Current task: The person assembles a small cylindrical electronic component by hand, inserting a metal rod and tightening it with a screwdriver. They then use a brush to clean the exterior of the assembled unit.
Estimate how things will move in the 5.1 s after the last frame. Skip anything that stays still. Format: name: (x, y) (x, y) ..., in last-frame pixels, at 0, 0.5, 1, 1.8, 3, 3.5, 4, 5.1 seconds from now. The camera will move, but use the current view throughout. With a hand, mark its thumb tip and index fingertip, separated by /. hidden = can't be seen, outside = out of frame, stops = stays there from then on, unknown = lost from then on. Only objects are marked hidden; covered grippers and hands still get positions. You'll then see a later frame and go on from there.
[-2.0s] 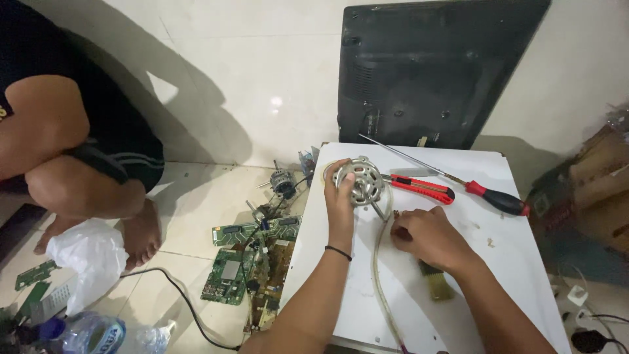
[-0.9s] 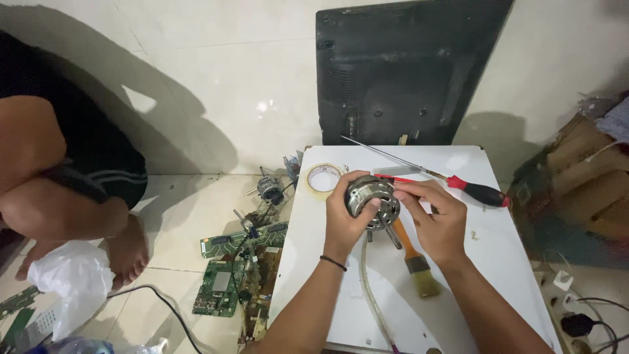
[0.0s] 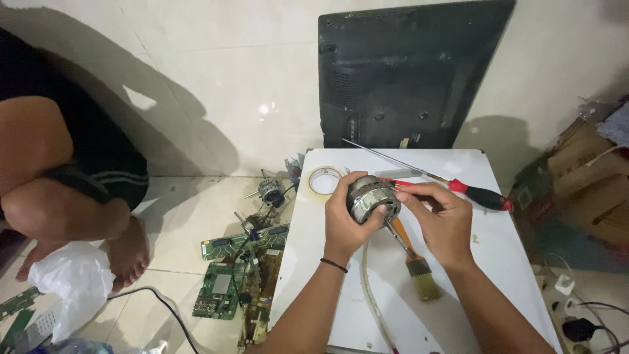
small cylindrical metal motor with cable: (372, 201) (379, 207) (381, 213) (378, 211) (321, 190) (345, 198) (361, 201) (375, 198)
left hand: (385, 205)/(365, 174) (389, 218)/(376, 180) (392, 229)/(382, 186) (390, 222)/(377, 185) (315, 181)/(307, 168) (337, 189)/(338, 174) (350, 180)/(361, 177) (386, 215)/(379, 177)
right hand: (401, 196)/(402, 189) (405, 203)/(401, 186) (406, 210)/(401, 198) (403, 205)/(396, 194) (364, 228)/(355, 217) (389, 201)/(387, 198) (397, 196)/(389, 194) (402, 191)/(398, 184)

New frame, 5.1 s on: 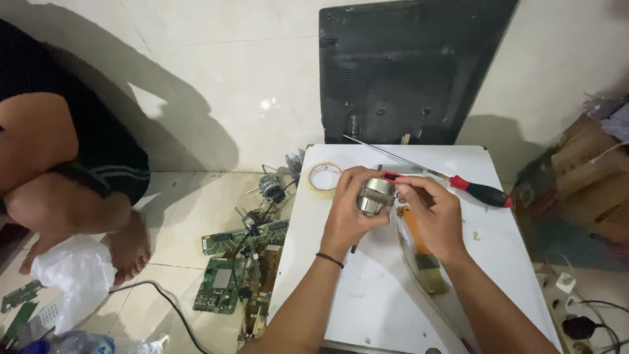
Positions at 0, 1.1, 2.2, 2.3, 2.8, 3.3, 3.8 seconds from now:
left hand: (386, 213)/(379, 175) (384, 211)/(378, 177) (383, 211)/(379, 179) (382, 210)/(378, 178) (380, 205)/(373, 175) (380, 207)/(373, 176) (378, 207)/(364, 175)
right hand: (403, 189)/(398, 182) (398, 194)/(397, 200) (394, 195)/(392, 196) (394, 196)/(393, 200) (420, 179)/(405, 191) (417, 181)/(403, 193) (430, 177)/(418, 191)

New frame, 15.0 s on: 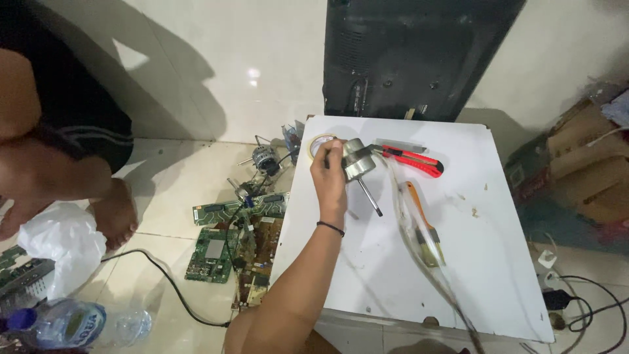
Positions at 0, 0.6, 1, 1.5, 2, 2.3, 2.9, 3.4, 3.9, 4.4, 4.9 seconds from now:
small cylindrical metal motor with cable: (354, 160) (355, 160) (361, 161) (370, 163) (373, 157) (374, 156) (373, 158) (368, 161) (371, 158) (389, 165) (391, 168)
long screwdriver with red and black handle: hidden (478, 186) (468, 143) (447, 139) stops
paintbrush with orange handle: (423, 225) (423, 225) (423, 225) (426, 222) (440, 148) (443, 151) (447, 148) (439, 156) (449, 152) (454, 160) (460, 155)
left hand: (338, 144)/(345, 145) (334, 144)/(344, 145) (340, 143)/(349, 143) (358, 142)/(358, 141) (397, 173)/(370, 136) (391, 178)/(372, 135) (390, 174)/(369, 133) (378, 156)/(364, 133) (386, 174)/(364, 142) (410, 188)/(382, 149) (414, 192)/(383, 152)

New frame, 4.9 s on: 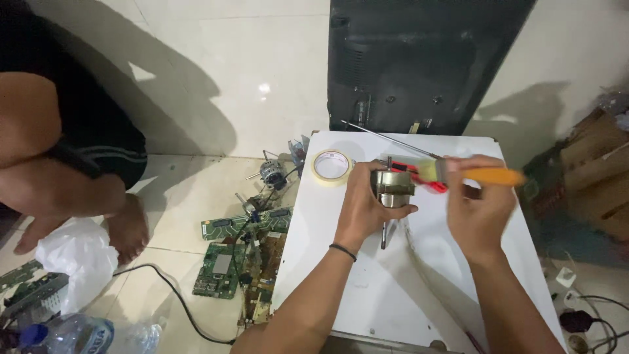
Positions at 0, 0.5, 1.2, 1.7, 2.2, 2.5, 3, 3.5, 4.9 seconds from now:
small cylindrical metal motor with cable: (392, 187) (393, 188) (404, 194) (404, 189) (381, 174) (381, 173) (386, 177) (380, 173) (398, 188)
paintbrush with orange handle: (462, 174) (475, 167) (465, 163) (462, 166) (485, 173) (461, 177) (438, 193) (438, 186) (445, 182)
left hand: (416, 212)/(383, 170) (413, 211)/(385, 170) (411, 219)/(403, 175) (409, 219)/(395, 153) (390, 198)/(371, 147) (385, 193)/(372, 147) (384, 191)/(384, 150) (379, 195)/(377, 146) (385, 197)/(407, 167)
right hand: (439, 171)/(449, 169) (453, 164)/(467, 158) (486, 156)/(478, 156) (477, 159)/(474, 157) (460, 174)/(462, 168) (435, 182)/(432, 173) (424, 194)/(424, 181) (437, 184)/(435, 172) (435, 165)/(426, 167)

